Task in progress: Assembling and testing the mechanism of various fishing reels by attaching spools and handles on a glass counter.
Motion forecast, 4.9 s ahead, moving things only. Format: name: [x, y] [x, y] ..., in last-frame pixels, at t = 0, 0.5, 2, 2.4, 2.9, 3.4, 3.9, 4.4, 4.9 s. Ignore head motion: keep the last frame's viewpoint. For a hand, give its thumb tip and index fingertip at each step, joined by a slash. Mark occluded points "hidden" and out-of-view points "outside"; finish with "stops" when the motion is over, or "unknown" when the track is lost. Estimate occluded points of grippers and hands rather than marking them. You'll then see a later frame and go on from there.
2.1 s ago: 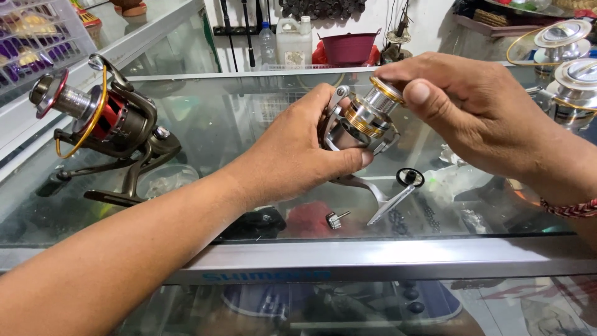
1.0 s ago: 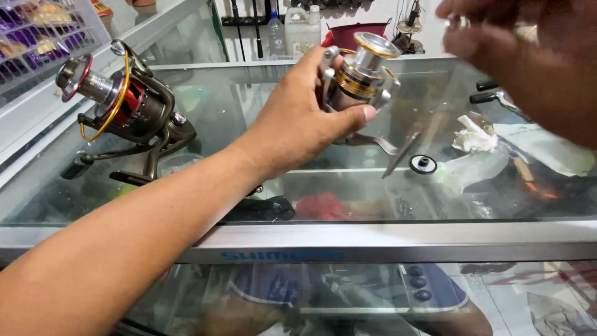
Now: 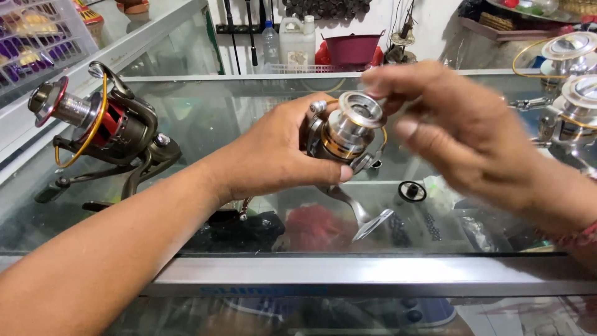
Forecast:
silver and gold spinning reel: [345, 140] [348, 144] [360, 162] [363, 160] [348, 176] stops
round black and silver drag knob: [411, 191] [411, 191] [411, 191] [411, 191] [408, 187] [405, 182] [388, 160] [385, 157] [388, 164]
left hand: [349, 179]/[356, 127] [351, 184]/[358, 124] [360, 189]/[365, 153] [356, 185]/[373, 143] [368, 208]/[389, 133] [366, 197]/[384, 144] [367, 195]/[376, 139] stops
right hand: [399, 119]/[369, 81] [404, 122]/[370, 96] [413, 155]/[397, 143] [401, 174]/[379, 121] [384, 200]/[377, 158] [399, 201]/[389, 181] [391, 178]/[384, 154] [388, 179]/[384, 152] [393, 186]/[388, 159]

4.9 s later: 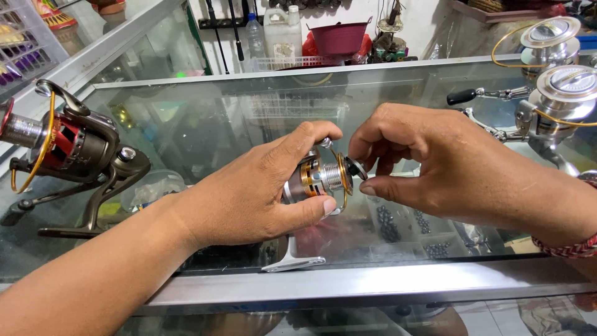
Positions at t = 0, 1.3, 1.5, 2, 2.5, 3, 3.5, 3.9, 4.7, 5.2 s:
left hand: [332, 206]/[342, 145] [329, 209]/[341, 151] [332, 220]/[341, 141] [333, 226]/[339, 147] stops
right hand: [363, 191]/[356, 164] [350, 167]/[349, 164] [377, 162]/[363, 160] [354, 175]/[359, 179] [366, 183]/[355, 163] [367, 166]/[362, 166] [357, 176]/[361, 175] [366, 180]/[354, 169] [362, 172]/[373, 169] [354, 181]/[386, 194]

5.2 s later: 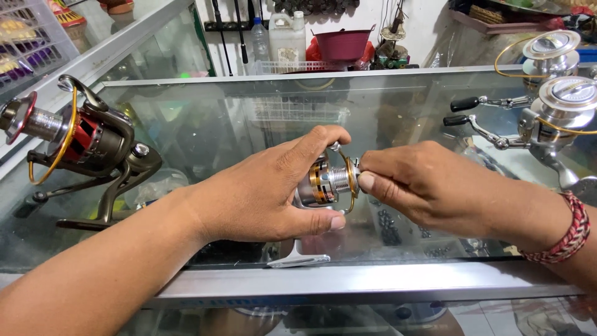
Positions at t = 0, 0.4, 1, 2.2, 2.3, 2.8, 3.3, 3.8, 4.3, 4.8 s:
silver and gold spinning reel: [319, 184] [320, 185] [321, 184] [320, 184] [318, 186] [320, 186] [283, 114] [338, 162] [362, 147] [360, 153]
round black and silver drag knob: [357, 175] [358, 175] [358, 174] [358, 177] [355, 179] [357, 180] [294, 77] [350, 124] [395, 94] [388, 99]
silver crank handle with black grip: hidden hidden hidden hidden hidden hidden hidden hidden [256, 190] [274, 206]
left hand: [340, 224]/[348, 149] [342, 225]/[348, 150] [341, 225]/[348, 151] [347, 238]/[349, 150] [347, 235]/[352, 150] [349, 232]/[357, 147] [342, 134]/[269, 63] [337, 205]/[305, 64] [258, 199]/[255, 188] [293, 205]/[285, 200]
right hand: [362, 182]/[391, 195] [369, 163]/[389, 200] [359, 173]/[372, 194] [367, 180]/[363, 170] [367, 180]/[365, 170] [367, 183]/[370, 186] [355, 226]/[334, 182] [405, 198]/[429, 245] [433, 175]/[448, 233] [426, 181]/[437, 233]

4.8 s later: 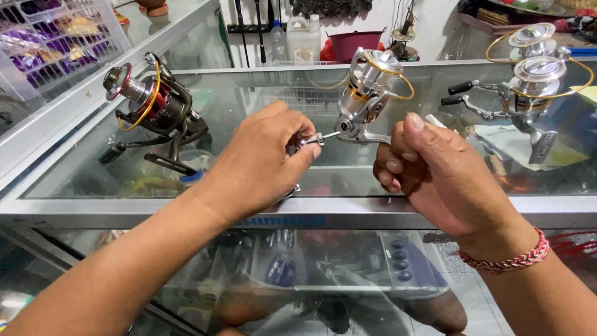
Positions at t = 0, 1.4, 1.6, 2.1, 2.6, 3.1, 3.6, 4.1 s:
silver and gold spinning reel: [366, 101] [354, 106] [361, 103] [318, 87] [332, 104] stops
round black and silver drag knob: [385, 60] [361, 74] [365, 74] [317, 50] [326, 72] [325, 74] [327, 75] [331, 73]
small silver handle screw cap: hidden [365, 134] [365, 134] [365, 134] [364, 129] [362, 125] [361, 120] hidden
silver crank handle with black grip: [300, 149] [311, 186] [301, 173] [280, 146] [307, 163] stops
left hand: [315, 148]/[308, 145] [353, 138]/[355, 70] [395, 131]/[370, 76] [337, 92]/[325, 69] [350, 103]/[342, 96] [349, 106]/[341, 96] stops
right hand: [412, 118]/[421, 159] [377, 153]/[379, 188] [373, 160]/[370, 189] [374, 141]/[363, 119] [364, 138]/[361, 130] [358, 136]/[359, 107] [356, 137]/[361, 89] [355, 138]/[364, 131]

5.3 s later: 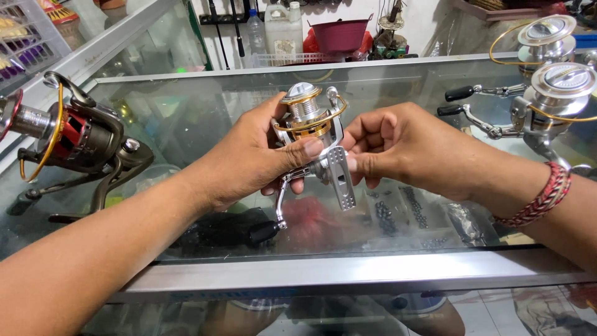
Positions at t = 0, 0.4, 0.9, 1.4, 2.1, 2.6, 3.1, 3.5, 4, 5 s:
left hand: [324, 143]/[320, 117] [323, 146]/[323, 114] [322, 151]/[326, 116] [322, 156]/[329, 113] stops
right hand: [340, 163]/[343, 163] [339, 157]/[352, 182] [338, 162]/[370, 184] [343, 181]/[370, 189] [338, 173]/[364, 187] [350, 168]/[347, 117] [346, 165]/[334, 112] [344, 168]/[333, 102] [349, 178]/[332, 93] [379, 166]/[340, 86]

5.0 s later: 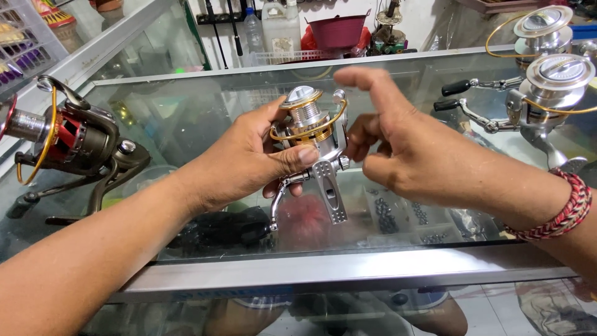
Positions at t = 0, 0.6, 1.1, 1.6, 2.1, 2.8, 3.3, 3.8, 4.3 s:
silver and gold spinning reel: [310, 137] [312, 137] [329, 133] [329, 120] [337, 118] [339, 132] [338, 123] [339, 124] [336, 117]
round black and silver drag knob: [300, 94] [303, 93] [320, 89] [320, 79] [328, 76] [334, 92] [339, 86] [339, 87] [336, 81]
small silver handle screw cap: [344, 162] [345, 162] hidden hidden hidden hidden [358, 147] [358, 146] [354, 150]
silver crank handle with black grip: [274, 206] [275, 205] [298, 206] [301, 190] [309, 183] [301, 202] [277, 186] stops
left hand: [319, 154]/[323, 114] [320, 153]/[325, 112] [324, 154]/[327, 94] [308, 137]/[298, 62] [349, 114]/[328, 59] [355, 149]/[318, 81] [354, 135]/[354, 91] [354, 134]/[352, 90] [354, 130]/[347, 88]
right hand: [374, 163]/[334, 83] [380, 161]/[344, 69] [329, 152]/[311, 132] [329, 138]/[322, 129] [338, 132]/[321, 119] [332, 161]/[329, 127] [358, 157]/[337, 121] [367, 153]/[334, 116] [377, 146]/[346, 87]

